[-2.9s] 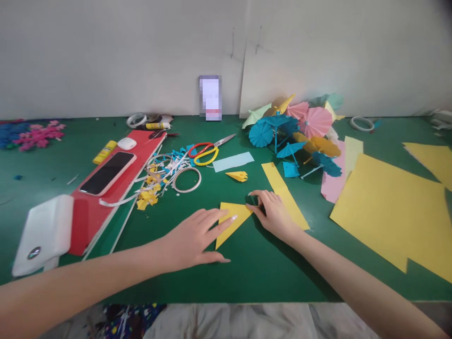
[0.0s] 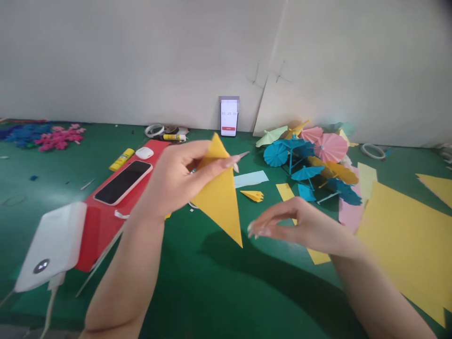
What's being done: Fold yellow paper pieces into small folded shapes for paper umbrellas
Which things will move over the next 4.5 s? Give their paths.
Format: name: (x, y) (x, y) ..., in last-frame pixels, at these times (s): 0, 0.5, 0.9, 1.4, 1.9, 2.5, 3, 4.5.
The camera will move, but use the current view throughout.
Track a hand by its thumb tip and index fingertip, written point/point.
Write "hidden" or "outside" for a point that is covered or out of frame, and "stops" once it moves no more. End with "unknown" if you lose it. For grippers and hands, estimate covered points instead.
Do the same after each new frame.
yellow folded paper square: (220, 191) (244, 203) (224, 191) (259, 217) (265, 224) (290, 213) (284, 206) (271, 190)
left hand: (235, 163)/(226, 175) (257, 184)/(247, 195) unknown
right hand: (256, 237)/(248, 237) (249, 236)/(249, 237) (250, 244)/(242, 243) (264, 215)/(278, 229) (275, 216)/(264, 223) (302, 206)/(296, 215) (290, 191)/(285, 194) (281, 191)/(268, 184)

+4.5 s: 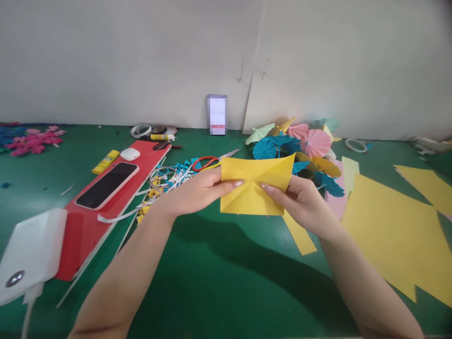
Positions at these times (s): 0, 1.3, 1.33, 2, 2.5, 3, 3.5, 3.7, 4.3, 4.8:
yellow folded paper square: (254, 186) (245, 225) (245, 225) (242, 205) (239, 212) (243, 213) (243, 213) (243, 213) (244, 214) (251, 222)
left hand: (243, 185)/(248, 186) (252, 215)/(244, 220) (252, 215)/(243, 220) (245, 193)/(225, 208) (255, 196)/(242, 205) (257, 193)/(249, 199) (258, 195)/(251, 197) (259, 195)/(252, 197) (260, 195)/(252, 197) (257, 200)/(254, 204)
right hand: (263, 186)/(252, 180) (284, 222)/(267, 243) (285, 222)/(267, 244) (273, 221)/(257, 170) (260, 210)/(255, 178) (263, 207)/(264, 211) (263, 209)/(268, 213) (263, 210)/(267, 213) (264, 209)/(262, 207) (269, 204)/(275, 219)

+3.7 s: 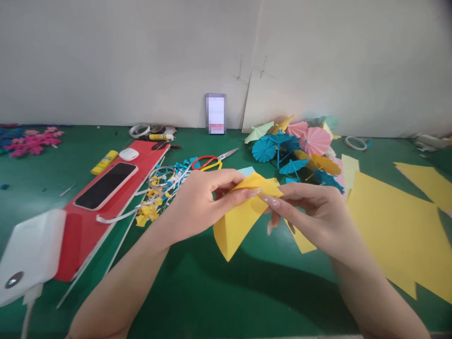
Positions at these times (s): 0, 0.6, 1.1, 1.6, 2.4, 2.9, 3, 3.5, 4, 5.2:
yellow folded paper square: (242, 212) (242, 212) (249, 221) (251, 235) (253, 234) (255, 235) (255, 235) (254, 233) (254, 213) (222, 210)
left hand: (257, 193)/(250, 195) (258, 193)/(250, 196) (256, 198)/(252, 202) (257, 204)/(262, 196) (255, 202)/(258, 204) (257, 197)/(258, 201) (257, 196)/(255, 205) (259, 199)/(250, 211) (256, 201)/(230, 212) (222, 206)/(217, 218)
right hand: (261, 208)/(266, 211) (262, 208)/(261, 205) (267, 202)/(273, 217) (269, 208)/(279, 225) (271, 207)/(273, 226) (268, 211)/(274, 224) (267, 210)/(273, 224) (266, 205)/(271, 219) (269, 189)/(274, 206) (231, 202)/(232, 219)

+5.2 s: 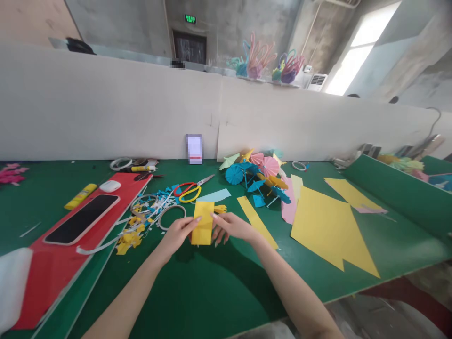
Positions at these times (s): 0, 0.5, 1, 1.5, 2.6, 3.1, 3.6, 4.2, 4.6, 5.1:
yellow folded paper square: (203, 223) (202, 219) (197, 215) (198, 216) (199, 217) (199, 217) (201, 218) (202, 218) (203, 216) (204, 214)
left hand: (202, 220)/(199, 231) (203, 221)/(195, 232) (198, 216)/(194, 228) (198, 216)/(196, 227) (197, 217)/(195, 231) (198, 217)/(196, 229) (198, 217)/(194, 232) (199, 218)/(196, 235) (201, 219)/(196, 239) (203, 221)/(197, 240)
right hand: (209, 214)/(211, 230) (200, 231)/(207, 239) (199, 233)/(201, 236) (201, 232)/(204, 240) (201, 231)/(212, 243) (203, 229)/(211, 244) (205, 227)/(214, 243) (207, 227)/(214, 241) (208, 223)/(214, 240) (209, 221)/(214, 238)

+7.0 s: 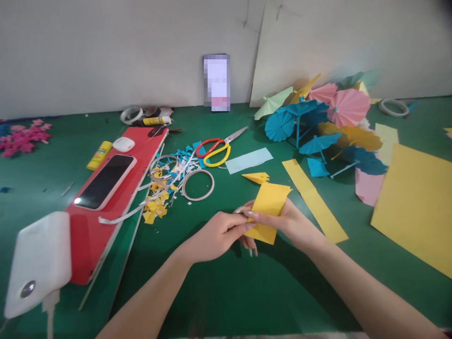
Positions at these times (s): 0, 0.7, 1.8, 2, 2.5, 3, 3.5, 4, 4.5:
yellow folded paper square: (268, 213) (271, 226) (293, 193) (277, 202) (235, 226) (237, 248) (234, 251) (220, 241) (243, 227)
left hand: (256, 224)/(260, 244) (258, 233)/(257, 256) (254, 228)/(260, 231) (255, 221)/(258, 212) (234, 201)/(230, 209) (244, 222)/(237, 232) (242, 221)/(232, 230) (229, 207)/(218, 217) (238, 209)/(236, 214)
right hand: (249, 214)/(242, 210) (283, 178)/(278, 175) (283, 179)/(274, 181) (274, 183)/(262, 187) (245, 222)/(243, 219) (245, 252)/(248, 250) (250, 271)/(255, 264) (261, 283)/(264, 287) (249, 223)/(259, 239)

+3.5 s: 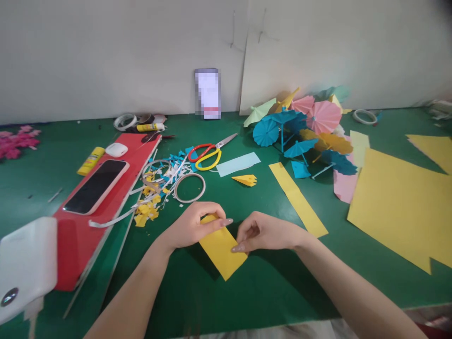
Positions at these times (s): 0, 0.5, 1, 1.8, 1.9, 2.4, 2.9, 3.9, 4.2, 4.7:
yellow folded paper square: (222, 247) (208, 237) (231, 225) (232, 229) (234, 230) (235, 217) (232, 215) (239, 207) (239, 187) (237, 191)
left hand: (229, 219)/(220, 228) (217, 206)/(207, 216) (226, 208)/(225, 214) (219, 226)/(218, 232) (215, 226)/(214, 231) (202, 199)/(205, 201) (218, 197)/(217, 203) (231, 213)/(227, 188) (234, 214)/(234, 212) (228, 204)/(230, 206)
right hand: (235, 263)/(242, 258) (245, 273)/(249, 279) (237, 221)/(246, 235) (248, 223)/(239, 229) (250, 221)/(242, 229) (250, 211)/(249, 223) (246, 207)/(252, 221) (242, 200)/(252, 215) (247, 191)/(249, 201) (243, 200)/(238, 206)

